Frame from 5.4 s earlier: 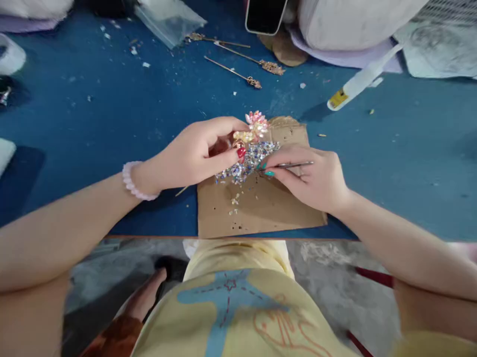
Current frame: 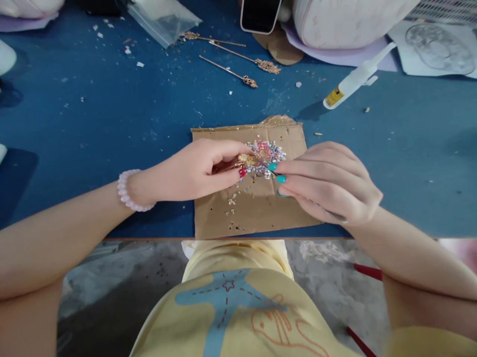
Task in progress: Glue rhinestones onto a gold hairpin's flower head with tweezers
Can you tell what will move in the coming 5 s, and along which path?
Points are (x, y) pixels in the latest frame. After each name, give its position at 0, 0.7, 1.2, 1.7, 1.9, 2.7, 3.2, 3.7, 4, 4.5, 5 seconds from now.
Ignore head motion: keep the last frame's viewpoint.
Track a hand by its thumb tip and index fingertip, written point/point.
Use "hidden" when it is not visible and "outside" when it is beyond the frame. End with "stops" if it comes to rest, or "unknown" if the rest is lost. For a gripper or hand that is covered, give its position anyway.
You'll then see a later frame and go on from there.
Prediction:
gold hairpin with pink flower head: (249, 161) (248, 157) (248, 157) (244, 140) (228, 113) (182, 71) (185, 75) (204, 90) (226, 112) (251, 151) (248, 160)
metal tweezers: (274, 175) (280, 184) (281, 186) (292, 194) (307, 184) (295, 180) (291, 179) (288, 180) (298, 172) (291, 174) (287, 173)
left hand: (242, 178)/(257, 169) (241, 174)/(251, 178) (247, 171)/(245, 183) (244, 154)/(250, 164) (231, 133)/(242, 135) (162, 30)/(206, 91) (181, 81)/(216, 82) (199, 130)/(230, 100) (220, 141)/(248, 128) (243, 169)/(272, 150) (245, 174)/(263, 159)
right hand: (282, 186)/(280, 188) (278, 195)/(277, 200) (279, 196)/(282, 203) (275, 188)/(274, 191) (285, 178)/(279, 179) (284, 173)/(277, 175) (280, 173)/(272, 175) (277, 172)/(268, 174) (286, 172)/(281, 171) (282, 173)/(282, 175) (279, 175)/(279, 175)

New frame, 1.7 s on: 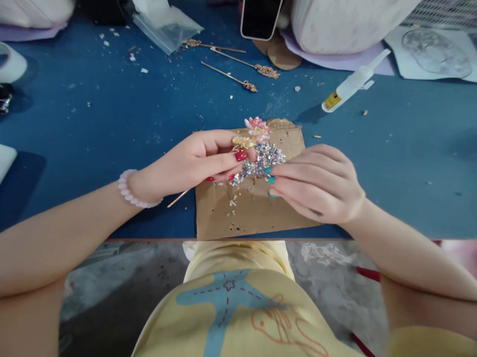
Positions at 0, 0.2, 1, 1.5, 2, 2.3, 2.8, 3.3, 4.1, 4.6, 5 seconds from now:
gold hairpin with pink flower head: (243, 143) (228, 117) (185, 79) (187, 82) (205, 96) (226, 116) (251, 153) (248, 162) (248, 139) (251, 146) (253, 150)
metal tweezers: (291, 194) (304, 185) (293, 181) (289, 180) (286, 181) (296, 173) (289, 175) (285, 174) (281, 175) (281, 173) (292, 169)
left hand: (243, 156)/(249, 166) (231, 136)/(242, 138) (167, 42)/(207, 96) (184, 87)/(217, 89) (200, 133)/(230, 105) (220, 143)/(247, 131) (242, 170)/(270, 152) (245, 175)/(262, 161) (250, 158)/(271, 144) (251, 166)/(280, 150) (251, 169)/(282, 146)
right hand: (274, 189)/(273, 192) (283, 179)/(277, 180) (283, 174)/(275, 176) (278, 174)/(271, 176) (276, 173)/(267, 176) (284, 173)/(279, 173) (280, 174)/(280, 176) (278, 176)/(277, 176) (275, 178)/(274, 177) (279, 174)/(277, 176) (282, 171)/(281, 167)

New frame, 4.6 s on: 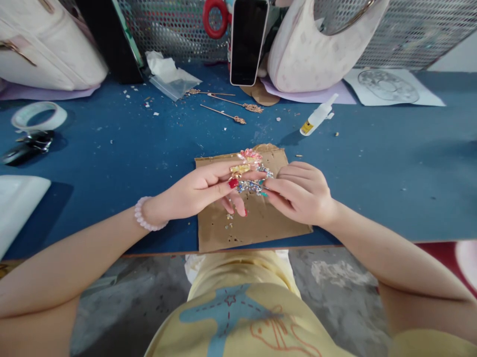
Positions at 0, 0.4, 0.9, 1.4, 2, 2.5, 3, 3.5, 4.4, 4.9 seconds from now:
gold hairpin with pink flower head: (240, 169) (241, 172) (242, 175) (241, 177) (241, 176) (242, 174) (241, 174) (237, 165) (217, 148) (216, 147)
metal tweezers: (267, 188) (274, 185) (258, 180) (258, 180) (258, 180) (264, 182) (264, 182) (273, 177) (275, 158) (282, 163)
left hand: (241, 184)/(263, 170) (241, 186)/(263, 167) (239, 188)/(261, 170) (238, 189)/(259, 168) (240, 189)/(263, 173) (240, 187)/(261, 172) (239, 186)/(260, 171) (236, 179)/(254, 165) (218, 156)/(227, 144) (217, 155)/(226, 141)
right hand: (265, 189)/(264, 191) (266, 186)/(265, 184) (266, 185)/(262, 185) (266, 185)/(262, 185) (266, 186)/(262, 185) (272, 186)/(264, 185) (270, 184)/(262, 183) (273, 177)/(265, 178) (278, 159)/(264, 158) (363, 101)/(297, 100)

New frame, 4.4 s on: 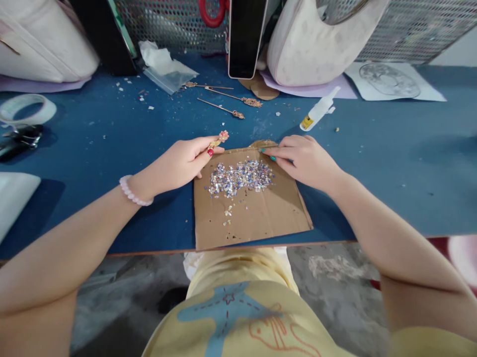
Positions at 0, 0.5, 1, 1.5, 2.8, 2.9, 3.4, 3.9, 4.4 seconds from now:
gold hairpin with pink flower head: (215, 143) (214, 142) (214, 141) (216, 143) (215, 144) (216, 144) (210, 135) (210, 137) (213, 140)
metal tweezers: (274, 154) (282, 159) (282, 159) (282, 159) (281, 154) (282, 154) (282, 153) (282, 154) (292, 141)
left hand: (215, 152)/(225, 139) (215, 151)/(224, 136) (208, 153)/(220, 134) (210, 153)/(221, 132) (209, 154)/(222, 135) (210, 154)/(222, 135) (215, 140)/(220, 130) (210, 145)/(218, 133) (212, 148)/(222, 134)
right hand: (278, 154)/(263, 154) (367, 93)/(298, 93) (352, 96)/(289, 98) (350, 97)/(299, 121) (285, 154)/(279, 155) (285, 154)/(277, 155) (286, 154)/(279, 156) (288, 156)/(284, 156) (295, 146)/(286, 139)

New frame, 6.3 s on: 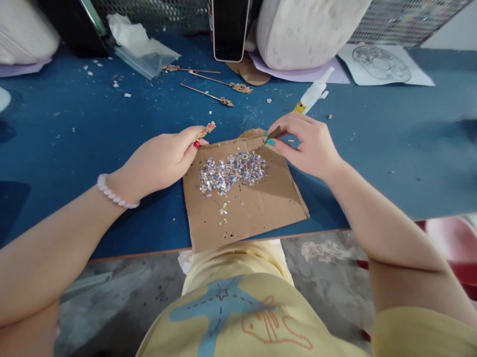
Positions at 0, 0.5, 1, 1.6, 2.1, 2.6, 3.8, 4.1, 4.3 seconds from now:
metal tweezers: (274, 134) (280, 128) (280, 126) (279, 126) (283, 122) (285, 120) (279, 133) stops
right hand: (274, 141)/(267, 141) (276, 136)/(268, 136) (280, 132)/(268, 133) (280, 133)/(267, 133) (281, 128)/(270, 124) (284, 127)/(274, 125) (277, 138)/(268, 141) stops

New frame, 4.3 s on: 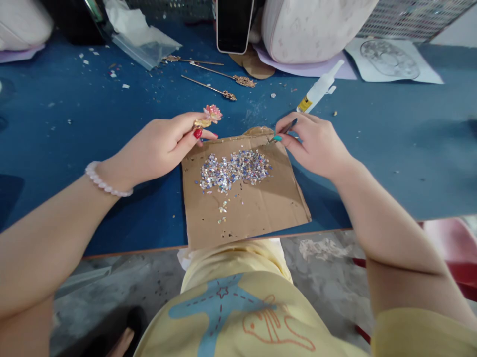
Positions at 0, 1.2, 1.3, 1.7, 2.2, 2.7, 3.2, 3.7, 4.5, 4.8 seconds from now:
gold hairpin with pink flower head: (203, 123) (213, 140) (213, 140) (213, 140) (214, 142) stops
metal tweezers: (284, 130) (284, 140) (284, 140) (286, 141) (303, 123) (295, 126) (285, 138) (277, 147) (276, 133) (276, 124)
left hand: (201, 134)/(218, 123) (210, 149)/(224, 144) (210, 149)/(223, 144) (209, 150)/(223, 144) (209, 152)/(222, 141) stops
right hand: (278, 135)/(271, 137) (282, 144)/(275, 144) (282, 144)/(275, 144) (283, 144)/(276, 149) (294, 131)/(288, 131) (287, 132)/(280, 134) (282, 143)/(271, 145) (274, 149)/(262, 152) (267, 140)/(257, 139) (265, 138)/(258, 136)

